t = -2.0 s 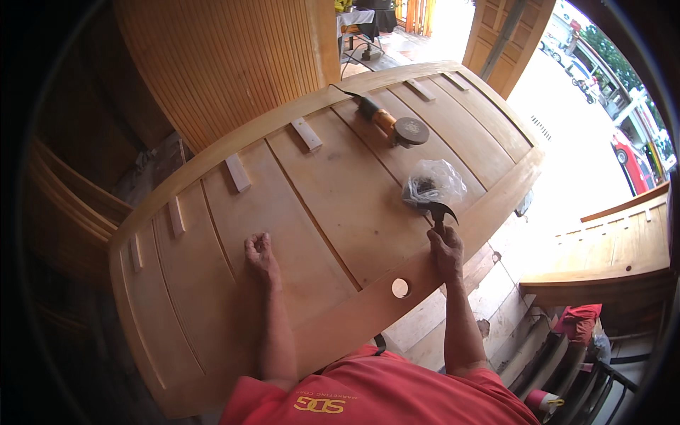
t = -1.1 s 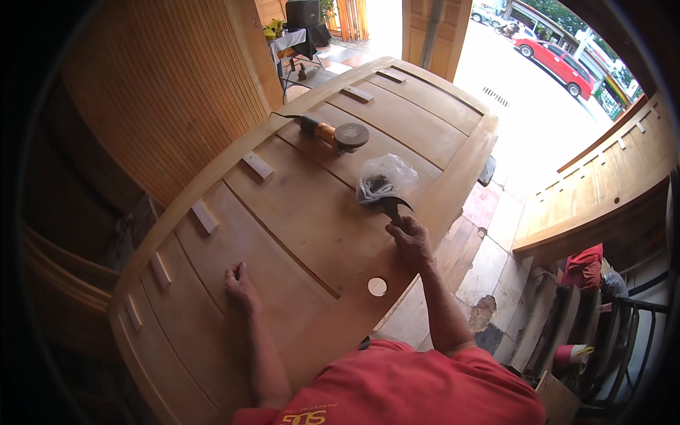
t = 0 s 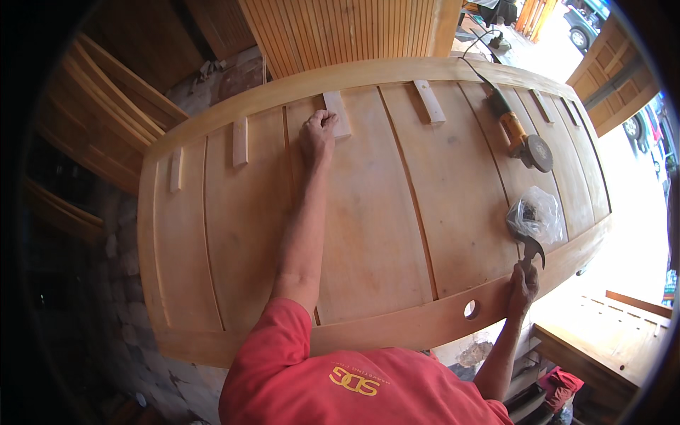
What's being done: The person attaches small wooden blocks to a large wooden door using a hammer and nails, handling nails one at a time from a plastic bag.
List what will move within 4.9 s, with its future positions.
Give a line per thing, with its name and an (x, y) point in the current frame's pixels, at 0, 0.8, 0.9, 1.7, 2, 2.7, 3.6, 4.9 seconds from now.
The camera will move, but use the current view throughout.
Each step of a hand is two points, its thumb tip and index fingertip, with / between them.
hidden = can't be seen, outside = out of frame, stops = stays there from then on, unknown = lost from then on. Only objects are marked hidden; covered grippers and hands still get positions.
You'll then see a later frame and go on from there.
claw hammer: (529, 251) (364, 105) (361, 106) (360, 102) (353, 104) (362, 103) (358, 86) (366, 114)
left hand: (336, 116)/(332, 116) (341, 118)/(338, 116) (341, 118)/(338, 116) (337, 118)/(334, 115) (331, 121)/(319, 108) (317, 118)/(302, 113) (310, 120)/(290, 115) (307, 115)/(286, 111)
right hand: (518, 267)/(519, 264) (366, 123)/(377, 123) (363, 122)/(374, 122) (360, 118)/(370, 115) (357, 120)/(366, 115) (354, 116)/(358, 106) (351, 110)/(358, 96) (365, 125)/(375, 125)

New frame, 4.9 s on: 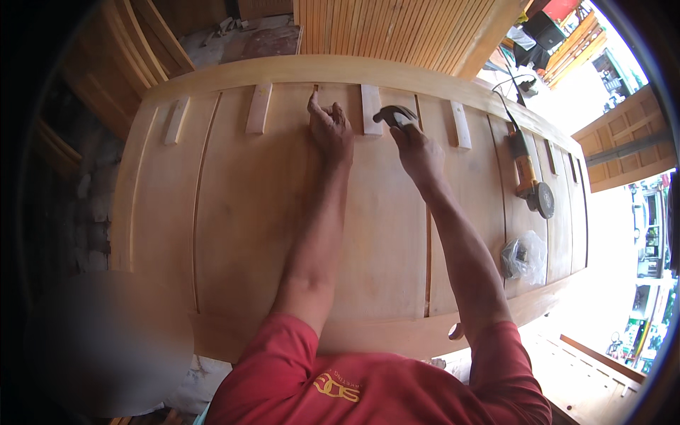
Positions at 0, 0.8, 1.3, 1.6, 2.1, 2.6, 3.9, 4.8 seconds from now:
claw hammer: (397, 119) (507, 296) (501, 292) (499, 297) (498, 302) (497, 302) (494, 302) (536, 292)
left hand: (337, 102)/(315, 92) (371, 131)/(345, 102) (372, 128)/(342, 102) (366, 108)/(349, 77) (361, 87)/(354, 70) (362, 89)/(352, 79) (371, 90)/(349, 64) (501, 280)/(507, 275)
right hand: (394, 130)/(402, 133) (490, 299)/(491, 304) (484, 299)/(487, 303) (481, 304)/(485, 308) (480, 309)/(484, 311) (479, 307)/(485, 309) (474, 310)/(481, 308) (525, 297)/(523, 300)

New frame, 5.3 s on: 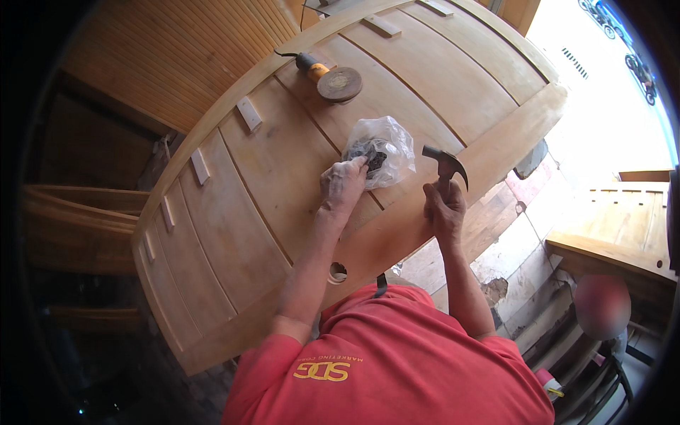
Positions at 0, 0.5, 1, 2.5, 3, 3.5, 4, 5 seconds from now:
left hand: (365, 166)/(363, 160) (365, 167)/(368, 162) (355, 168)/(353, 156) (349, 160)/(345, 159) (344, 158)/(345, 159) (340, 160)/(339, 157) (327, 160)/(327, 156) (351, 167)/(349, 164)

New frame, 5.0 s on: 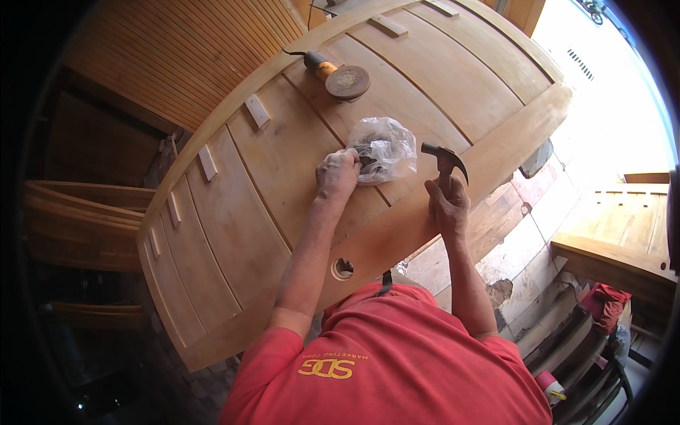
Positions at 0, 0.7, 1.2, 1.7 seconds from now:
small metal nail: hidden hidden (323, 175) (266, 235)
left hand: (358, 165)/(356, 161) (347, 162)/(344, 162) (329, 175)/(319, 164) (271, 230)/(258, 223)

